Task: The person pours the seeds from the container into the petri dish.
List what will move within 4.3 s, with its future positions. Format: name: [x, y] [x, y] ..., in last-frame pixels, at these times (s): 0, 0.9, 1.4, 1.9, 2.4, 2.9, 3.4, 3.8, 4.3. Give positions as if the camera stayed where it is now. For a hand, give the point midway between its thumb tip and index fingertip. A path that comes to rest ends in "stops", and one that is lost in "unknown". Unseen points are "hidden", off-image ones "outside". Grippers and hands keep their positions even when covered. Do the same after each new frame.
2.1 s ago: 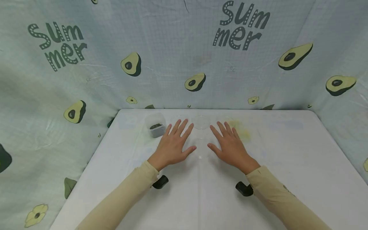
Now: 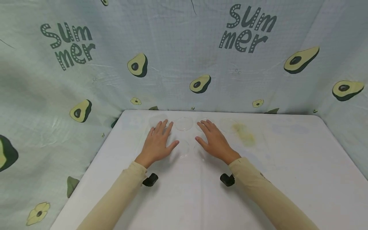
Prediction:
left hand: [173, 132] [168, 128] [163, 127] [160, 125] [157, 124] stops
right hand: [194, 131] [192, 129] [191, 128] [190, 128] [189, 127] [188, 125] stops

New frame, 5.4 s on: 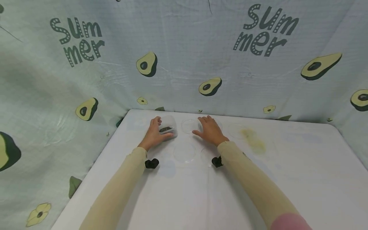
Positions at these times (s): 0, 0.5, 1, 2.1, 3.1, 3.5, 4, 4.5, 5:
small translucent plastic container: [167, 127] [167, 127] [167, 128] [167, 127] [171, 124] [172, 123] [173, 122] [175, 122] [179, 122]
left hand: [164, 126] [164, 126] [164, 126] [164, 126] [167, 121] [168, 120] [170, 119] [171, 118] [173, 118]

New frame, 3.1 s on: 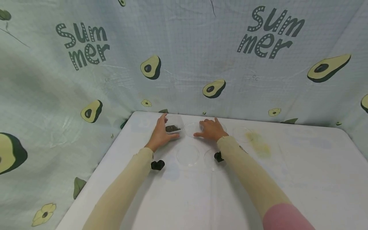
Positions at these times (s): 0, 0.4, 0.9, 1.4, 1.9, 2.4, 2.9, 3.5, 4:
small translucent plastic container: [174, 127] [175, 125] [176, 124] [179, 124] [182, 124] [184, 124] [185, 124] stops
left hand: [170, 124] [171, 123] [173, 122] [174, 121] [177, 120] [179, 119] [181, 119] [183, 118] [184, 118]

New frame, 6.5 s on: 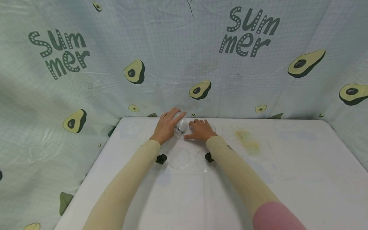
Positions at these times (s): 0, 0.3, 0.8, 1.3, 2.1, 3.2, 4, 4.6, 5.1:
small translucent plastic container: [180, 125] [180, 125] [180, 124] [181, 124] [179, 123] [172, 124] [163, 126] [161, 127] [160, 129]
left hand: [178, 120] [178, 120] [178, 120] [178, 119] [177, 119] [166, 120] [159, 123] [158, 124] [156, 127]

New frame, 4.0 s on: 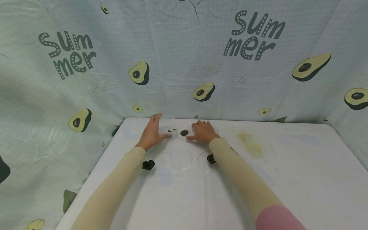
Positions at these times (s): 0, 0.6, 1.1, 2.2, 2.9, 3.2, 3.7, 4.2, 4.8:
right hand: [187, 133] [187, 133] [187, 133] [187, 132] [187, 138] [187, 139] [184, 143] [182, 148] [180, 152]

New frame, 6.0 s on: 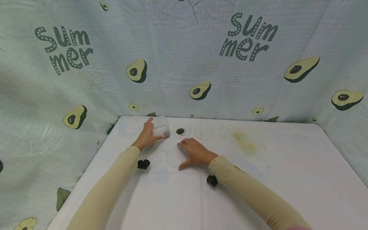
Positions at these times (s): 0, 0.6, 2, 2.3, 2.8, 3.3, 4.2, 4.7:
clear round petri dish lid: [177, 157] [176, 157] [179, 155] [180, 154] [181, 152] [182, 149] [183, 147] [182, 145]
right hand: [176, 157] [176, 157] [178, 154] [178, 152] [179, 149] [181, 147] [181, 145] [181, 144]

